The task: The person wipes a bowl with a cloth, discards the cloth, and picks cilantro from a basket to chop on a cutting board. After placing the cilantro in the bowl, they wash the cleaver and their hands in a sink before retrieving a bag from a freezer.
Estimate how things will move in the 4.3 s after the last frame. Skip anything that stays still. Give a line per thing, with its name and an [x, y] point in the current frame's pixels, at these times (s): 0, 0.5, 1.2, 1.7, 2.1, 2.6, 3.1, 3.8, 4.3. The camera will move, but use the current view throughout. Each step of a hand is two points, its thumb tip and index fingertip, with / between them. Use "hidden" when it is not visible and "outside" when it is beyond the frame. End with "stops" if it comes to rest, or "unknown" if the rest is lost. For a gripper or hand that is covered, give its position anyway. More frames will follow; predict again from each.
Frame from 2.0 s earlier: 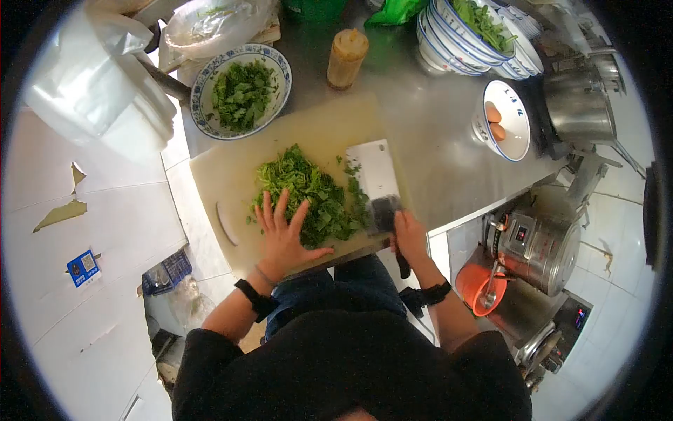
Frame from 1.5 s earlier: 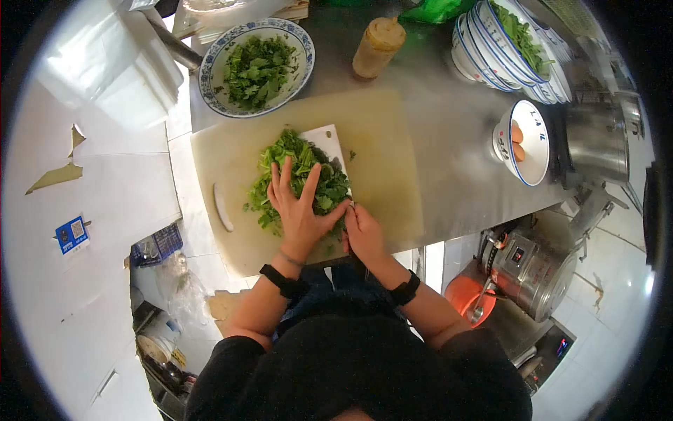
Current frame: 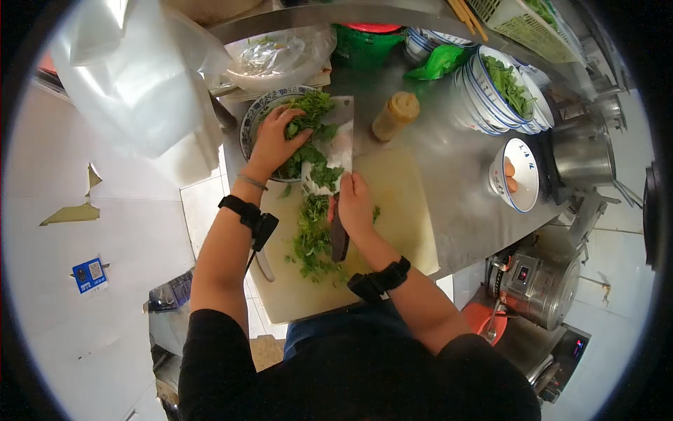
steel cleaver with dark wooden handle: [332, 156] [340, 153] [360, 159] [417, 234] [402, 234] [366, 197] [345, 213] [332, 256] [350, 175]
pile of chopped cilantro: [305, 128] [294, 131] [298, 137] [292, 139] stops
left hand: [309, 134]/[302, 111] [339, 138]/[334, 131] [302, 115]/[304, 107] [319, 188]/[323, 182] [300, 199]/[302, 186] [331, 259]/[340, 245] [326, 268]/[304, 258] [331, 252]/[300, 250] [345, 158]/[341, 151]
right hand: [343, 172]/[336, 185] [350, 173]/[342, 187] [373, 193]/[368, 201] [428, 262]/[425, 271] [414, 260]/[411, 267] [391, 211]/[392, 221] [376, 214]/[382, 221] [357, 257]/[366, 263] [373, 199]/[372, 212]

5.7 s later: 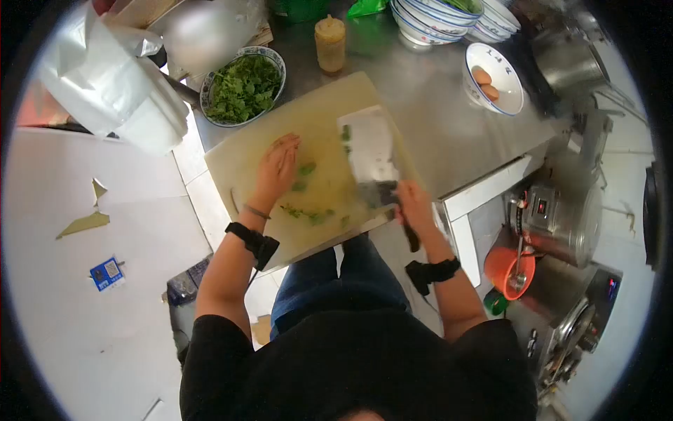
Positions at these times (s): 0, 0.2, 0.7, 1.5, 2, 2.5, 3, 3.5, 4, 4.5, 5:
steel cleaver with dark wooden handle: [373, 162] [419, 178] [394, 223] [317, 203] [290, 152] [281, 126] [263, 102] [270, 85] [273, 79] [264, 128] [248, 100]
left hand: [293, 150]/[298, 141] [288, 145]/[294, 140] [284, 151]/[296, 144] [300, 190]/[295, 152] [285, 146]/[286, 122] [238, 58]/[243, 58] [248, 77]/[250, 74] [242, 75]/[238, 59] [242, 73]/[244, 64] [244, 76]/[248, 58] [281, 69]/[261, 44]
right hand: [399, 184]/[398, 197] [435, 204]/[428, 214] [396, 249]/[386, 256] [312, 232]/[303, 239] [281, 190]/[274, 200] [285, 156]/[275, 167] [264, 124]/[258, 137] [270, 116]/[264, 127] [263, 118]/[264, 131] [313, 141]/[310, 134] [272, 102]/[267, 99]

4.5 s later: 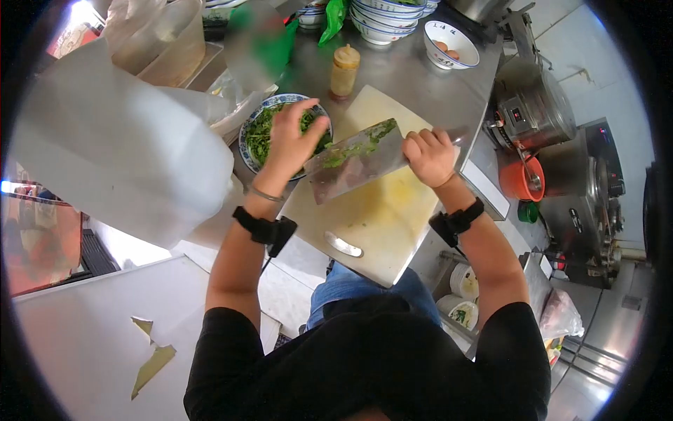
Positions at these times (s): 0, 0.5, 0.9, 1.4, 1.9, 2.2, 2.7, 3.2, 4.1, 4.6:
steel cleaver with dark wooden handle: [360, 160] [341, 140] [352, 129] [388, 132] [449, 186] [436, 175] [371, 192] [386, 192] [344, 141] [463, 193]
left hand: [324, 120]/[315, 103] [350, 104]/[311, 87] [335, 108]/[311, 88] [296, 123]/[293, 110] [301, 127]/[306, 118] [330, 158]/[339, 150] [325, 186]/[332, 176] [333, 172]/[337, 166] [302, 116]/[278, 92] [278, 109]/[279, 101]
right hand: [411, 151]/[411, 146] [368, 134]/[366, 132] [379, 124]/[378, 121] [442, 142]/[443, 138] [458, 205]/[453, 216] [444, 193]/[439, 205] [391, 209]/[394, 214] [402, 209]/[397, 222] [364, 166]/[364, 180] [470, 217]/[463, 228]

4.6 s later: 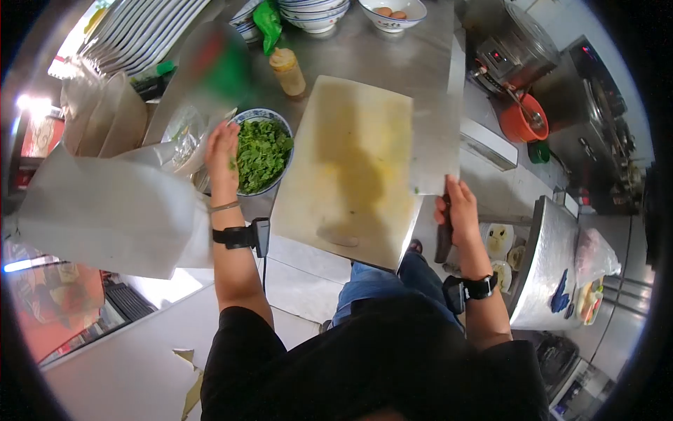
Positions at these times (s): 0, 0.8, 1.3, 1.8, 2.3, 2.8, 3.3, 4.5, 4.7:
steel cleaver with dark wooden handle: [435, 153] [555, 367] [520, 419] outside outside outside outside outside outside
left hand: [231, 131]/[230, 123] [546, 260]/[550, 259] [562, 321]/[566, 320] [573, 365]/[574, 366] [534, 417]/[533, 420] outside outside stops
right hand: [450, 176]/[446, 189] [546, 380]/[541, 378] outside outside outside outside outside outside outside

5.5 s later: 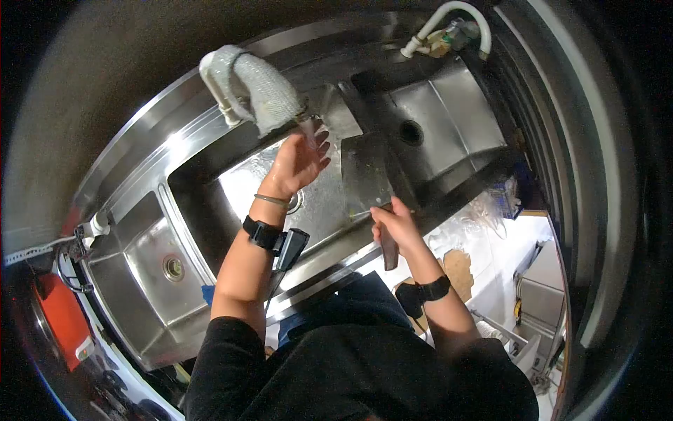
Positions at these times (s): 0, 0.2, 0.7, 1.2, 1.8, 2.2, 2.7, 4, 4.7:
steel cleaver with dark wooden handle: [368, 177] [336, 167] [306, 148] [311, 153] [328, 174] [346, 205] [416, 265] outside [519, 368]
left hand: [307, 129]/[324, 124] [265, 159]/[273, 149] [219, 251]/[213, 236] [222, 238]/[218, 222] [248, 118]/[253, 110] [245, 95]/[252, 88] [263, 198]/[270, 182] [502, 336]/[499, 331] [505, 284]/[501, 283]
right hand: [372, 208]/[378, 209] [347, 194]/[353, 195] [315, 170]/[321, 170] [357, 164]/[353, 160] [364, 203]/[367, 191] [361, 246]/[374, 233] [395, 298]/[398, 297] outside [512, 377]/[510, 376]

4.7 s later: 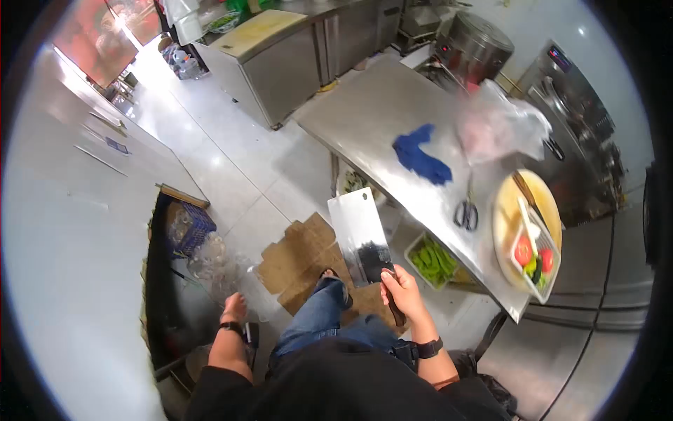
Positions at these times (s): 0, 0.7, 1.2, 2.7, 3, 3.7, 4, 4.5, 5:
steel cleaver with dark wooden handle: [362, 240] [271, 50] [282, 24] [261, 32] [235, 40] [255, 25] [278, 22] [304, 78] [335, 281]
left hand: [239, 292]/[242, 295] [183, 118]/[184, 119] [203, 51]/[205, 49] [212, 41]/[211, 43] [212, 48]/[212, 46] [201, 48]/[199, 47] [216, 48]/[213, 47] [248, 32]/[249, 35] [337, 189]/[342, 188]
right hand: [382, 277]/[381, 280] [276, 59]/[277, 65] [285, 27]/[284, 34] [261, 33]/[260, 39] [235, 42]/[234, 48] [251, 31]/[243, 36] [271, 29]/[263, 33] [277, 94]/[267, 98] [308, 281]/[302, 271]

